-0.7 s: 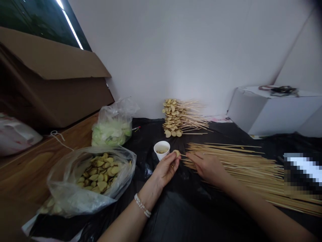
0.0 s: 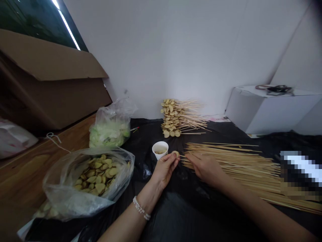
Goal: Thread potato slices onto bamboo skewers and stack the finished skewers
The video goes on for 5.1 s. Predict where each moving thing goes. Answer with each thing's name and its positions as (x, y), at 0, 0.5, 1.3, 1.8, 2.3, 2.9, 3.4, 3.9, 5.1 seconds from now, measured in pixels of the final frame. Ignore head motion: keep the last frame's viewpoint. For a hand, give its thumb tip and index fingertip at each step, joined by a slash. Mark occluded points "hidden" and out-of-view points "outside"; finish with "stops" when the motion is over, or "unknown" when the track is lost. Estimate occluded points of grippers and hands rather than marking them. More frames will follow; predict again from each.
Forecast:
bamboo skewer: (194, 160) (193, 161) (191, 159) (192, 160) (191, 160) (190, 159) (186, 159) (187, 157) (186, 163)
round potato slice: (176, 155) (177, 155) (175, 154) (177, 154) (177, 155) (173, 151) (181, 157) (181, 157) (181, 161)
white paper cup: (160, 150) (160, 150) (160, 150) (160, 150) (160, 150) (160, 150) (160, 150) (160, 150) (164, 157)
left hand: (178, 155)/(177, 155) (179, 155)/(179, 156) (178, 154)/(179, 155) (180, 155)/(181, 156) (181, 157)/(182, 158) (175, 152)/(176, 152) (185, 159)/(187, 161) (157, 145)/(158, 142) (158, 159)/(167, 152)
right hand: (194, 162)/(185, 159) (189, 160)/(187, 165) (191, 160)/(188, 164) (190, 160)/(189, 167) (189, 162)/(190, 169) (190, 160)/(189, 166) (189, 162)/(188, 168) (189, 160)/(187, 164) (189, 164)/(188, 168)

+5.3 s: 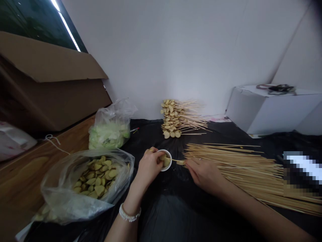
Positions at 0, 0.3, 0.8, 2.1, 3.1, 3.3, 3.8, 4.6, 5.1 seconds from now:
bamboo skewer: (187, 164) (187, 163) (187, 158) (187, 158) (187, 158) (187, 159) (187, 160) (187, 157) (214, 132)
round potato slice: (181, 163) (181, 161) (183, 156) (182, 156) (181, 156) (181, 158) (182, 158) (181, 156) (207, 131)
round potato slice: hidden (164, 159) (158, 147) (160, 146) (160, 147) (161, 148) (163, 148) (165, 148) (166, 147)
left hand: (159, 161)/(167, 156) (162, 155)/(165, 155) (155, 144)/(158, 147) (161, 146)/(163, 146) (163, 147)/(165, 147) (164, 147)/(166, 149) (167, 149)/(168, 150) (167, 149)/(168, 148) (166, 147)/(168, 145)
right hand: (189, 166)/(188, 169) (190, 165)/(188, 168) (191, 161)/(188, 162) (194, 162)/(186, 157) (194, 162)/(185, 157) (194, 163)/(185, 159) (194, 163)/(186, 162) (194, 162)/(185, 160) (218, 136)/(213, 134)

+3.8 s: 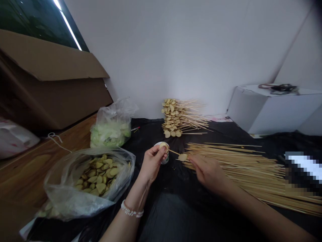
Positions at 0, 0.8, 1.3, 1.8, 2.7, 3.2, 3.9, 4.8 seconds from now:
bamboo skewer: (188, 159) (188, 156) (215, 131) (191, 155) (190, 158) (189, 159) (187, 160) (186, 160)
round potato slice: (183, 157) (182, 155) (208, 130) (185, 153) (184, 156) (183, 157) stops
round potato slice: (164, 147) (165, 147) (167, 146) (163, 145) (164, 147) (166, 149) (175, 152) (168, 147)
left hand: (168, 148)/(169, 149) (168, 147)/(169, 147) (167, 146)/(168, 144) (165, 146)/(167, 145) (166, 147)/(168, 148) (169, 149)/(170, 150) (179, 154)/(179, 159) (185, 160)/(183, 161)
right hand: (195, 162)/(187, 161) (195, 161)/(186, 159) (219, 136)/(214, 133) (197, 158)/(190, 155) (197, 161)/(188, 157) (196, 163)/(187, 161) (192, 163)/(186, 164) (189, 165)/(185, 170)

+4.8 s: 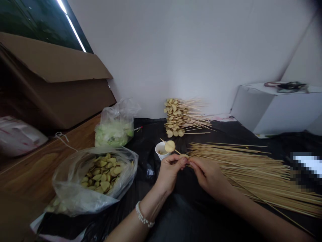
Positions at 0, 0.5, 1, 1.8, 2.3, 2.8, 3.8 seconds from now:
round potato slice: (170, 146) (168, 148) (161, 145) stops
left hand: (187, 159)/(186, 160) (173, 149)/(173, 147) (165, 145)/(164, 144) (159, 142)/(159, 140) (160, 142)/(160, 140) (161, 144)/(161, 141) (162, 144)/(163, 142)
right hand: (191, 164)/(188, 169) (193, 164)/(187, 165) (193, 160)/(189, 164) (198, 158)/(193, 162) (197, 158)/(193, 162) (197, 161)/(194, 167) (193, 164)/(193, 172)

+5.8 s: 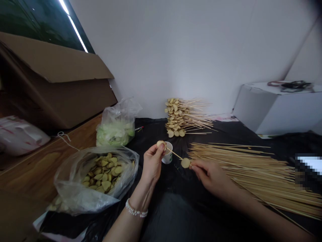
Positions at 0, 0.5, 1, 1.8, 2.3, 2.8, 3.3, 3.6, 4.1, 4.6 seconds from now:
round potato slice: (161, 145) (162, 145) (162, 145) (163, 146) (163, 146) (163, 147) (163, 147) (177, 156) stops
left hand: (165, 145)/(165, 145) (166, 146)/(166, 145) (166, 146)/(166, 145) (168, 147)/(168, 146) (161, 143)/(166, 143) (167, 145)/(168, 147) (167, 145)/(168, 146) (179, 152)/(181, 153) (181, 151)/(188, 154) (184, 157)/(187, 156)

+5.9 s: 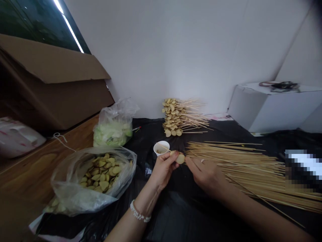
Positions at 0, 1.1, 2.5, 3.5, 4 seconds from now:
round potato slice: (180, 159) (181, 161) (186, 156) stops
round potato slice: (174, 155) (172, 156) (179, 152) stops
small potato slice: hidden hidden hidden (164, 158) (158, 144)
white paper cup: (162, 149) (162, 149) (163, 154) (165, 156) (167, 153)
left hand: (179, 153)/(182, 155) (182, 157)/(179, 158) (158, 156)/(164, 145) (163, 155)/(165, 156) (156, 141)/(155, 145)
right hand: (192, 167)/(184, 163) (190, 166)/(185, 169) (192, 159)/(189, 162) stops

